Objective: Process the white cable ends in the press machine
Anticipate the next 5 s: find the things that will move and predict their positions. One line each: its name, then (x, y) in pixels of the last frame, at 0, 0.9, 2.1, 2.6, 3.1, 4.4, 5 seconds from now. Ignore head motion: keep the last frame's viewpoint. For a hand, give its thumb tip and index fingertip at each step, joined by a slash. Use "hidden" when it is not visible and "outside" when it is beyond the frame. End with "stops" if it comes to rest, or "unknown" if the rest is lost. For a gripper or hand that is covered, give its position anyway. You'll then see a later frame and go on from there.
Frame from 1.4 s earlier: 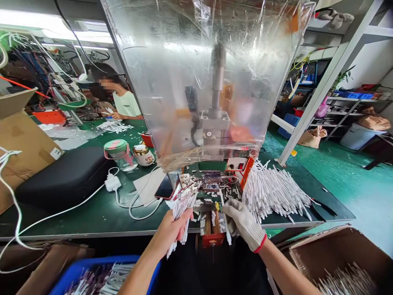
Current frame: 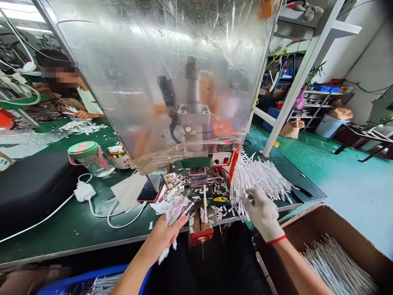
bunch of white cables: (173, 223) (187, 208) outside outside hidden hidden hidden
scraper with yellow and black handle: (219, 199) (219, 199) (219, 199) (219, 199) (219, 199) (250, 218) (229, 195)
left hand: (187, 215)/(183, 229) (197, 204)/(193, 211) outside outside outside (177, 228)/(185, 223) (167, 252)/(173, 245)
right hand: (244, 194)/(246, 192) (244, 183)/(241, 184) unknown

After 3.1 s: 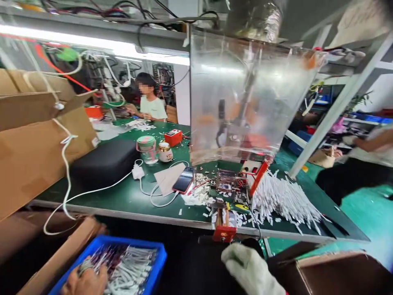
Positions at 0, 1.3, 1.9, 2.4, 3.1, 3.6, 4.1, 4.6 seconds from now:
scraper with yellow and black handle: (241, 206) (268, 236) (249, 206) (248, 204) (251, 204) (248, 199) (241, 204) (225, 206)
left hand: (105, 259)/(109, 258) (201, 221)/(208, 219) (192, 238)/(196, 234) (186, 288)/(193, 277) (187, 278)/(195, 273) (188, 276)/(195, 273) (187, 274)/(194, 271) (187, 277)/(194, 271)
right hand: (230, 260)/(226, 263) (275, 245)/(267, 233) (256, 215)/(253, 203) (256, 214)/(251, 206) (257, 209)/(251, 201) (257, 205)/(252, 199) (244, 215)/(243, 202) (232, 214)/(230, 201)

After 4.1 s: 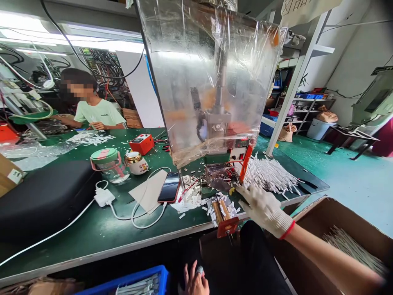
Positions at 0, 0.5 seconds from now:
scraper with yellow and black handle: (234, 192) (221, 199)
right hand: (241, 201)/(237, 189) (229, 204)/(225, 193)

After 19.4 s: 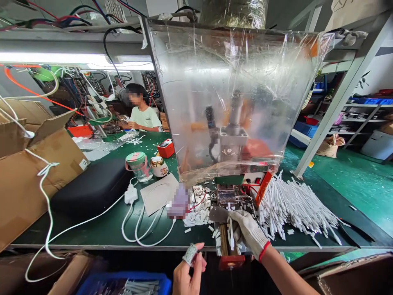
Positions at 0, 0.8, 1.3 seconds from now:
scraper with yellow and black handle: (230, 216) (249, 223) (249, 223)
short white cable: hidden (231, 227) (223, 230)
left hand: (200, 255)/(204, 245) (235, 215)/(232, 224) (227, 216)/(226, 228)

